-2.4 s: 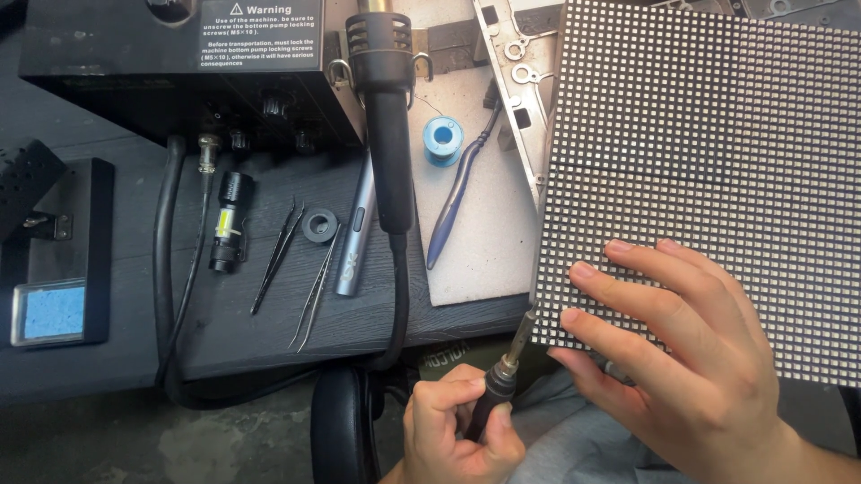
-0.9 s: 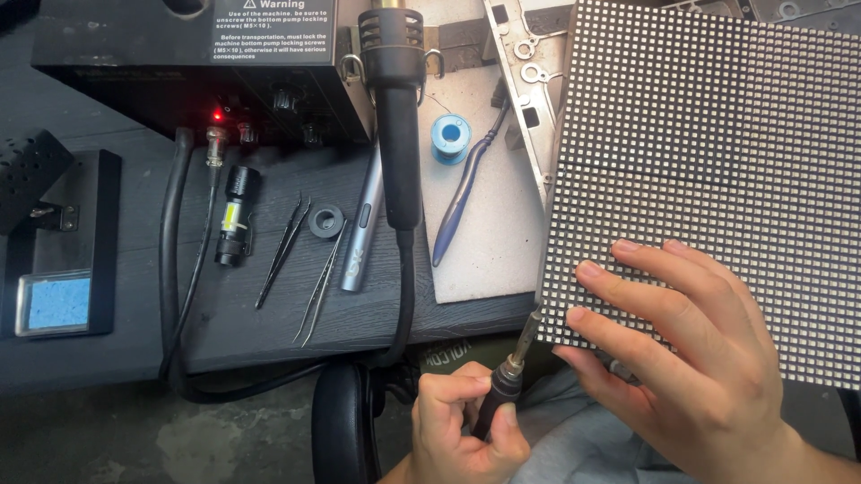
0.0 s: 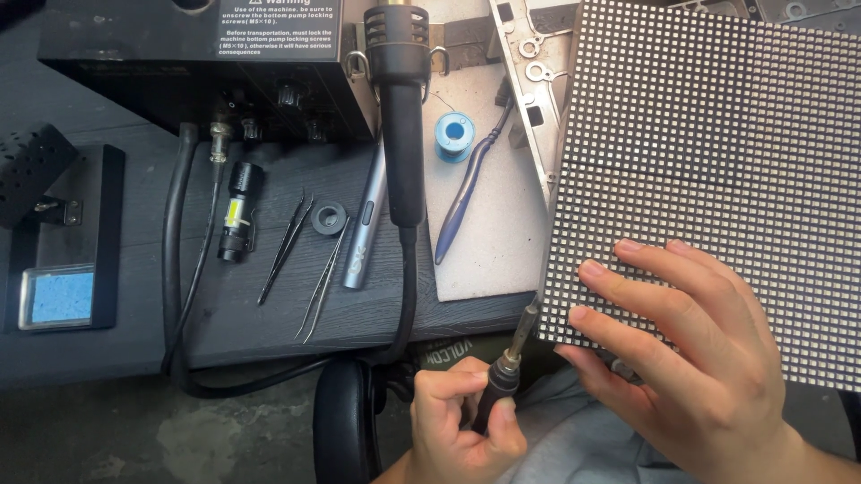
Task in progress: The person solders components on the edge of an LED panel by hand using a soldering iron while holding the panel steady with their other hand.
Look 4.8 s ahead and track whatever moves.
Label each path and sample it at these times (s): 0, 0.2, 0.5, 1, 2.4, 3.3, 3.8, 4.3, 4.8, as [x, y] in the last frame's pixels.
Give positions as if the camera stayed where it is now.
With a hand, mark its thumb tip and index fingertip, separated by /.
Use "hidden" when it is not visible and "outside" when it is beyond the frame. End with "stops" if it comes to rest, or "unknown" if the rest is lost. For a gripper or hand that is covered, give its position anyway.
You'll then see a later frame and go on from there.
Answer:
left hand: [509, 401]/[479, 380] [512, 406]/[482, 383] [511, 404]/[483, 386] [514, 402]/[486, 384] [507, 406]/[474, 388] [502, 413]/[476, 393] [509, 416]/[481, 392] [512, 417]/[486, 395] [515, 418]/[488, 395]

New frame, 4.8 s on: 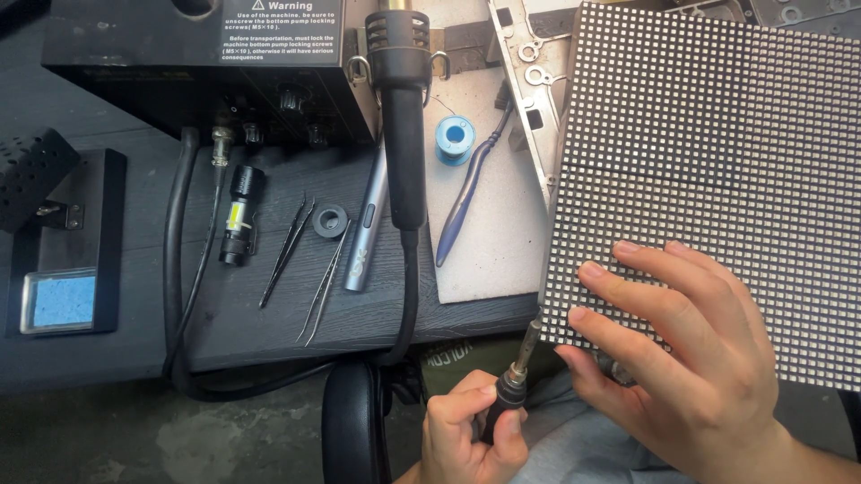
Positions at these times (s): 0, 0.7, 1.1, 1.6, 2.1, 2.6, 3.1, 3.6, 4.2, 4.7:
black-handled soldering iron: [510, 390] [512, 389] [506, 386] [503, 384] [511, 385] [515, 384] [510, 386] [513, 383] [514, 373] [501, 369]
left hand: [516, 417]/[489, 394] [521, 416]/[492, 398] [516, 411]/[488, 397] [512, 407]/[486, 391] [520, 409]/[491, 393] [524, 410]/[494, 395] [520, 409]/[492, 395] [525, 408]/[495, 389] [523, 401]/[492, 382] [511, 397]/[478, 381]

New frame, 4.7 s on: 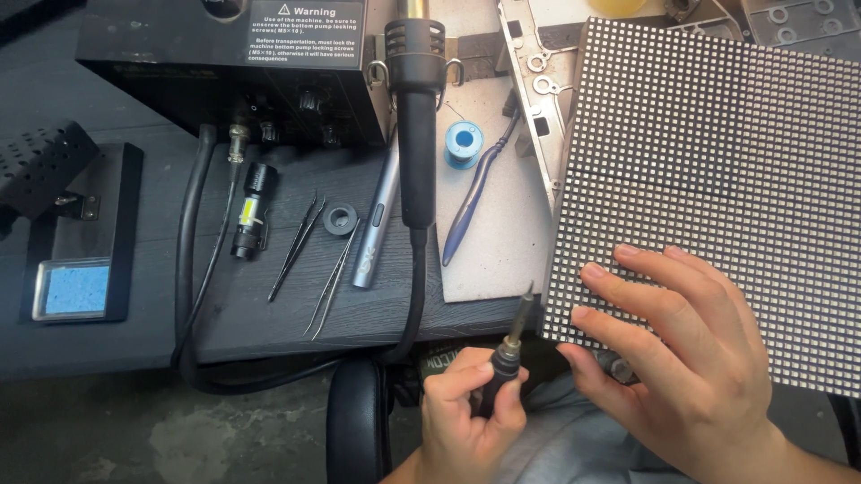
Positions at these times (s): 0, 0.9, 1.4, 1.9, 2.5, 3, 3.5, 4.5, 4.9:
black-handled soldering iron: [504, 363] [457, 376] [470, 375] [495, 380] [519, 373] [523, 371] [523, 376] [521, 371] [516, 370]
square LED panel: [733, 199] [700, 189] [706, 187] [701, 195] [722, 191] stops
left hand: [514, 390]/[482, 374] [468, 398]/[435, 383] [480, 398]/[449, 382] [500, 405]/[473, 385] [521, 397]/[495, 375] [525, 396]/[499, 375] [528, 399]/[499, 378] [526, 397]/[497, 377] [522, 395]/[494, 378]
right hand: [565, 342]/[581, 318] [544, 358]/[532, 344] [542, 350]/[532, 334] [576, 383]/[577, 325] [599, 348]/[587, 311] stops

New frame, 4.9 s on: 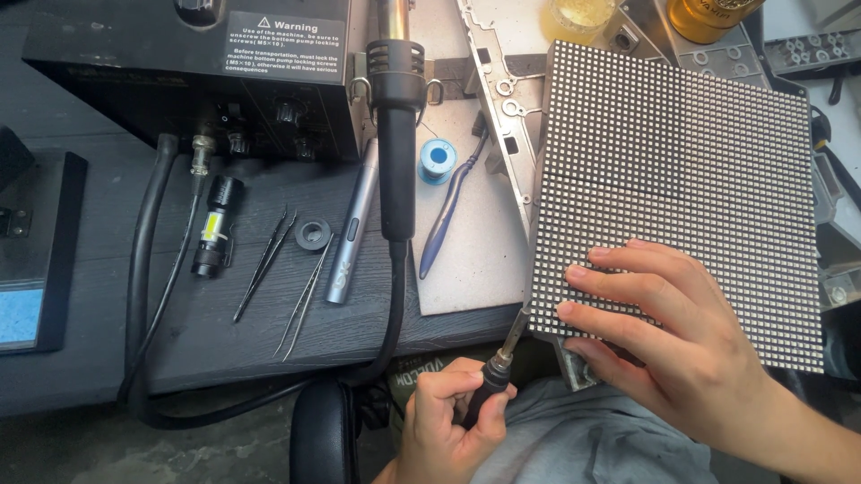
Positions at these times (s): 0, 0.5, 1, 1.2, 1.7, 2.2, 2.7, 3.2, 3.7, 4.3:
black-handled soldering iron: [495, 374] [497, 371] [486, 375] [490, 379] [498, 381] [499, 382] [496, 381] [498, 378] [472, 374] [456, 370]
left hand: [502, 399]/[475, 383] [504, 397]/[477, 381] [495, 397]/[467, 381] [496, 401]/[469, 386] [505, 407]/[476, 388] [504, 403]/[480, 394] [505, 401]/[479, 391] [508, 401]/[481, 389] [485, 394]/[454, 386] [468, 389]/[434, 383]
right hand: [574, 344]/[563, 313] [573, 343]/[565, 312] [574, 345]/[563, 311] [574, 344]/[565, 311] [573, 344]/[566, 311] [572, 343]/[566, 311] [574, 345]/[566, 314] [578, 346]/[567, 311] [576, 355]/[566, 313] [531, 349]/[528, 337]

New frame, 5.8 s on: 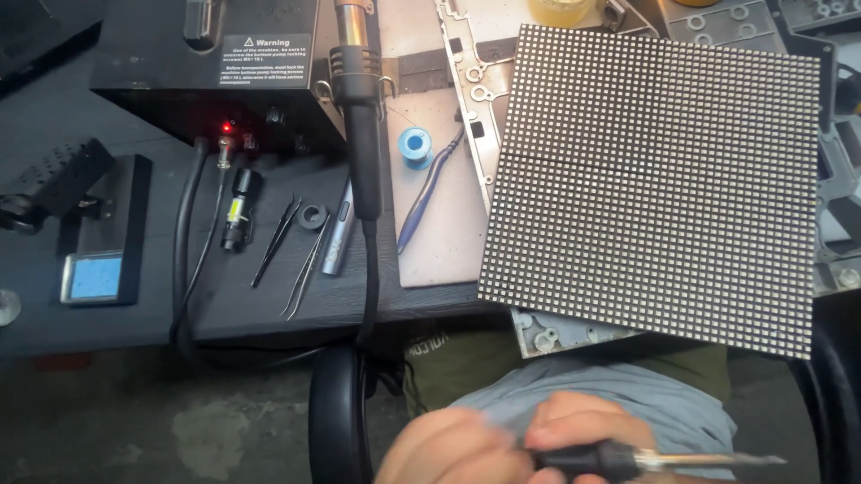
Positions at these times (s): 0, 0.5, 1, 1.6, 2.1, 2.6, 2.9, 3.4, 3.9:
black-handled soldering iron: [605, 460] [464, 379] [307, 289] [373, 195] [383, 196] [383, 208] [393, 218] [416, 238] [421, 240]
square LED panel: [659, 183] [659, 183] [659, 183] [628, 189] [624, 193] stops
left hand: [570, 459]/[530, 471] [500, 441]/[510, 437] [183, 255]/[252, 277] [349, 167]/[366, 169] [355, 170]/[361, 172] [362, 200]/[354, 201] [367, 222]/[365, 201] [407, 264]/[373, 234] [404, 263]/[376, 238]
right hand: [584, 478]/[536, 433] [548, 469]/[520, 456] [659, 406]/[628, 423] [526, 313]/[530, 266] [524, 313]/[529, 268] [526, 317]/[531, 271] stops

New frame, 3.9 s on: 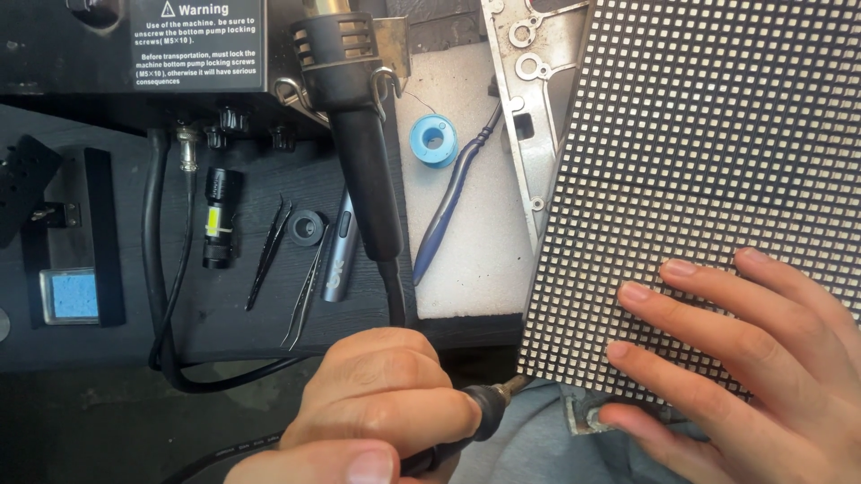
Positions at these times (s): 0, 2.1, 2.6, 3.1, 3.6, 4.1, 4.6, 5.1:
black-handled soldering iron: [457, 430] [371, 319] [463, 303] [491, 377] [398, 435] outside outside [438, 466]
square LED panel: [737, 199] [684, 172] [697, 181] [727, 202] [694, 185] [751, 191] [782, 124] [740, 171]
left hand: [427, 469]/[376, 456] [451, 387]/[463, 345] [555, 376]/[541, 382] [623, 457]/[575, 468] outside outside outside outside
right hand: [600, 411]/[610, 348] outside outside outside/[845, 436] outside/[841, 432] unknown

